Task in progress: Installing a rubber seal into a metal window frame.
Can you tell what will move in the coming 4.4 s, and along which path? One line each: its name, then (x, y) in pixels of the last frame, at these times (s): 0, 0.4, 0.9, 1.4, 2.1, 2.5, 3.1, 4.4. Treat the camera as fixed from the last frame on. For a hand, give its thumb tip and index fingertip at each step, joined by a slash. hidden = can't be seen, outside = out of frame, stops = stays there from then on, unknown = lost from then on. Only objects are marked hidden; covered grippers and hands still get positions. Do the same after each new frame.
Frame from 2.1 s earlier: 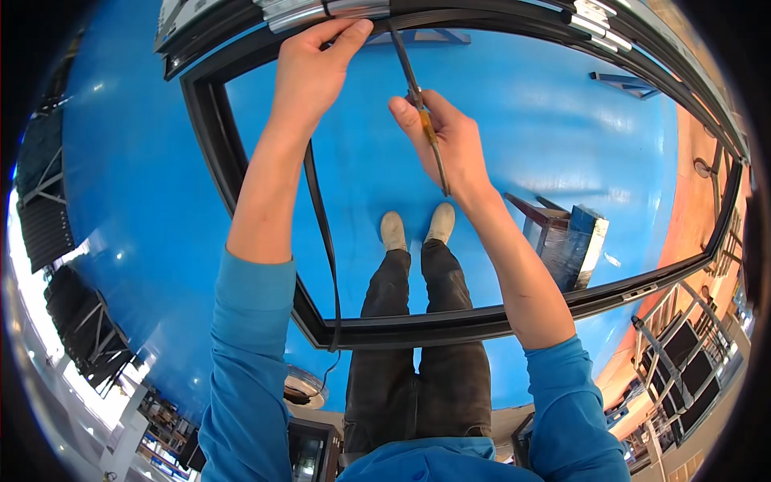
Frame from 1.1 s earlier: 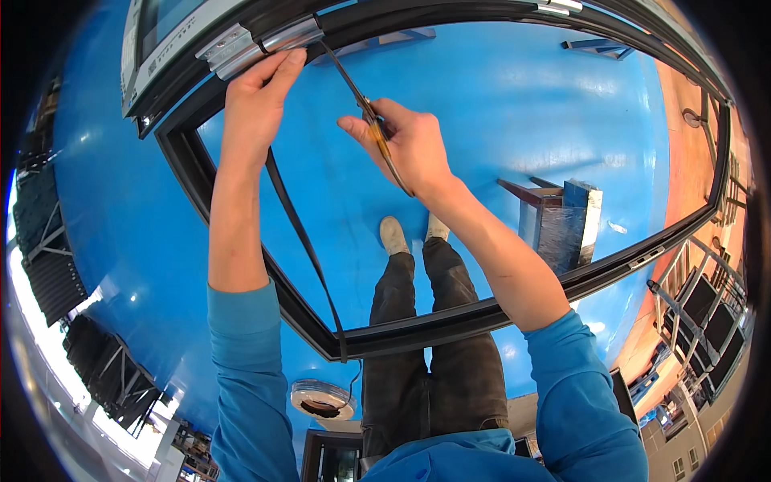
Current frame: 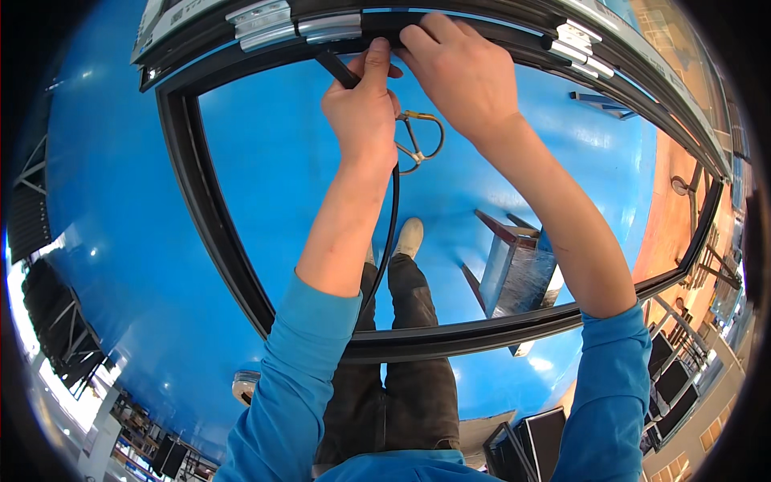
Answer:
scissors with yellow-wrapped handles: (407, 130) (402, 122) (393, 116) (388, 114) (377, 135) (357, 242) (242, 283) hidden
long black rubber seal strip: (395, 199) (390, 192) (377, 189) (380, 186) (374, 207) (343, 264) (190, 253) hidden
left hand: (379, 45)/(391, 60) (378, 38)/(389, 56) (383, 34)/(387, 53) (376, 39)/(380, 52) (366, 61)/(373, 57) (342, 180)/(347, 175) (214, 227)/(223, 221) unknown
right hand: (407, 47)/(417, 41) (422, 56)/(423, 49) (409, 38)/(420, 39) (415, 37)/(421, 24) (400, 41)/(411, 34) (405, 33)/(423, 22) (424, 34)/(464, 38) (462, 44)/(495, 36)

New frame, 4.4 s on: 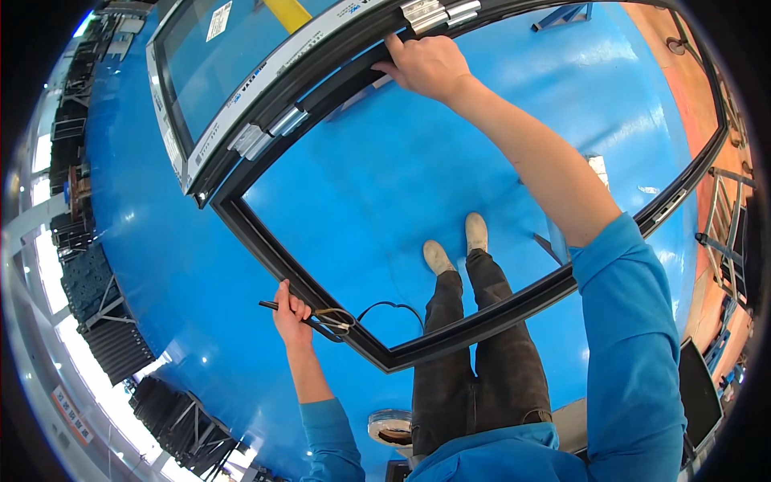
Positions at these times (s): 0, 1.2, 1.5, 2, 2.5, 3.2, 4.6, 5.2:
scissors with yellow-wrapped handles: hidden (326, 321) (364, 356) (379, 402) (354, 369) (219, 64) (225, 68) (225, 68)
long black rubber seal strip: hidden (325, 332) (330, 326) (366, 407) (325, 346) (248, 292) (266, 162) (254, 171)
right hand: (385, 68)/(401, 45) (414, 221)/(404, 204) (367, 358)/(362, 339) (383, 406)/(373, 404) (344, 383)/(334, 363) (237, 70)/(235, 51) (277, 150)/(282, 162) (272, 139)/(309, 95)

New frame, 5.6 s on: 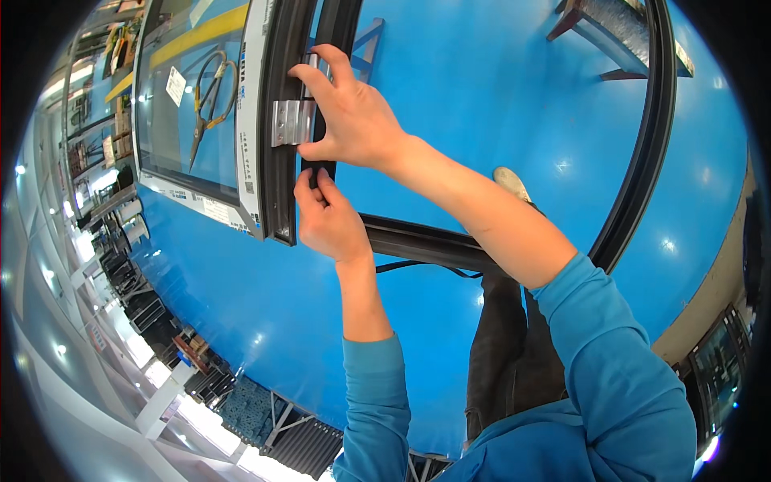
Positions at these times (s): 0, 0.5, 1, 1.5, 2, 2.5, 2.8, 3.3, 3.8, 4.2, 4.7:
left hand: (324, 179)/(314, 176) (320, 178)/(314, 178) (323, 188)/(316, 188) (325, 185)/(317, 186) (324, 186)/(317, 187) stops
right hand: (315, 145)/(306, 70) (323, 126)/(326, 128) (323, 126)/(317, 152) (321, 130)/(307, 155) (314, 136)/(316, 157) (321, 130)/(311, 149) (325, 127)/(310, 145) (321, 128)/(310, 146) (325, 124)/(302, 142) (326, 126)/(307, 143) (320, 128)/(304, 143)

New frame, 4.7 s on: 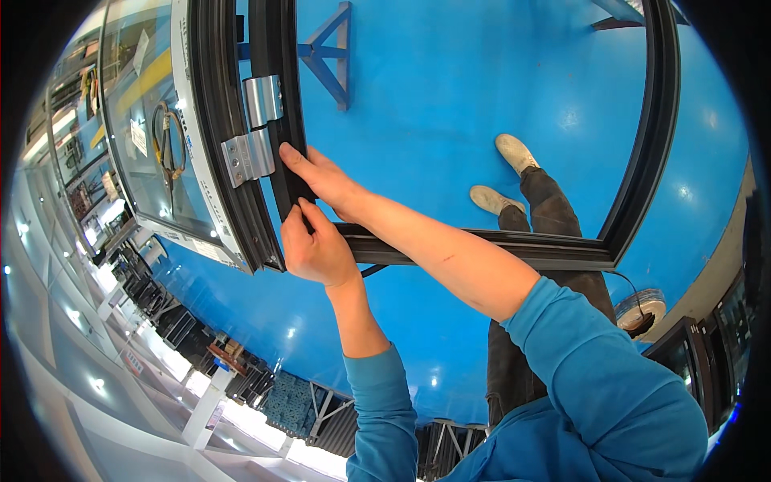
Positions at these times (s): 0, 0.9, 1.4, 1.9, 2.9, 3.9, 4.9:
scissors with yellow-wrapped handles: (169, 155) (169, 155) (169, 155) (169, 155) (169, 155) hidden (393, 258)
long black rubber seal strip: (290, 190) (292, 176) (303, 216) (300, 207) (328, 236) (386, 284) (372, 292)
left hand: (302, 204)/(303, 205) (300, 185)/(302, 189) (305, 218)/(311, 227) (304, 205)/(314, 219) (323, 237)/(322, 243) (326, 247)/(343, 244) (313, 249)/(333, 255)
right hand: (283, 147)/(276, 160) (280, 135)/(270, 163) (286, 141)/(280, 161) (287, 147)/(282, 164) (290, 109)/(298, 126) (171, 152)/(147, 145) (369, 282)/(402, 253)

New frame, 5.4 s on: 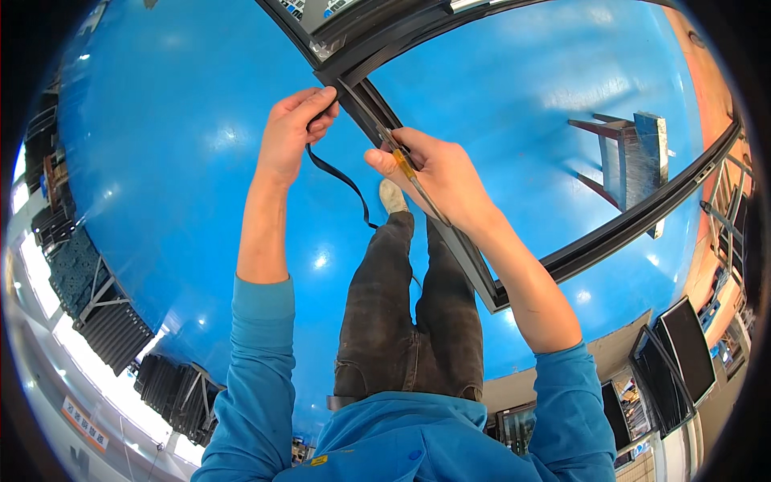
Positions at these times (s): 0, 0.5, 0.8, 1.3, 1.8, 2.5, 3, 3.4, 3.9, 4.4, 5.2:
scissors with yellow-wrapped handles: (401, 161) (399, 161) (394, 159) (396, 199) (321, 178) hidden hidden hidden hidden hidden hidden
long black rubber seal strip: (334, 174) (334, 173) (335, 173) (354, 195) (348, 188) (330, 156) (343, 160) (338, 160) (336, 148) (332, 134) (339, 140)
right hand: (367, 162)/(393, 160) (366, 163)/(390, 161) (363, 160)/(389, 160) (383, 193)/(406, 179) (364, 73)/(367, 90) (350, 72)/(353, 76) (370, 78)/(386, 65) (361, 53)/(363, 50) (353, 54)/(356, 52) (387, 33)/(381, 18) (396, 26)/(389, 14)

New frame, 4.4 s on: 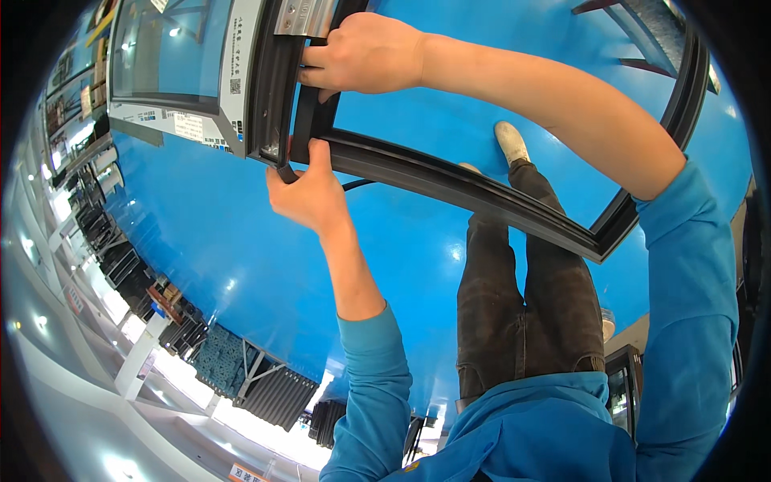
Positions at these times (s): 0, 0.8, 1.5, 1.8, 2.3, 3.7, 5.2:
long black rubber seal strip: (357, 183) (367, 183) (341, 177) (286, 179) (287, 185) (423, 221) (298, 200)
left hand: (315, 143)/(301, 146) (313, 145)/(298, 147) (308, 142)/(294, 146) (307, 146)/(292, 149) (301, 150)/(295, 150) (374, 230)/(373, 231) (306, 161)/(281, 151)
right hand: (329, 74)/(313, 68) (331, 62)/(316, 58) (361, 105)/(350, 50) (303, 131)/(319, 74) (311, 139)/(329, 72) (303, 193)/(301, 148) (308, 129)/(321, 136)

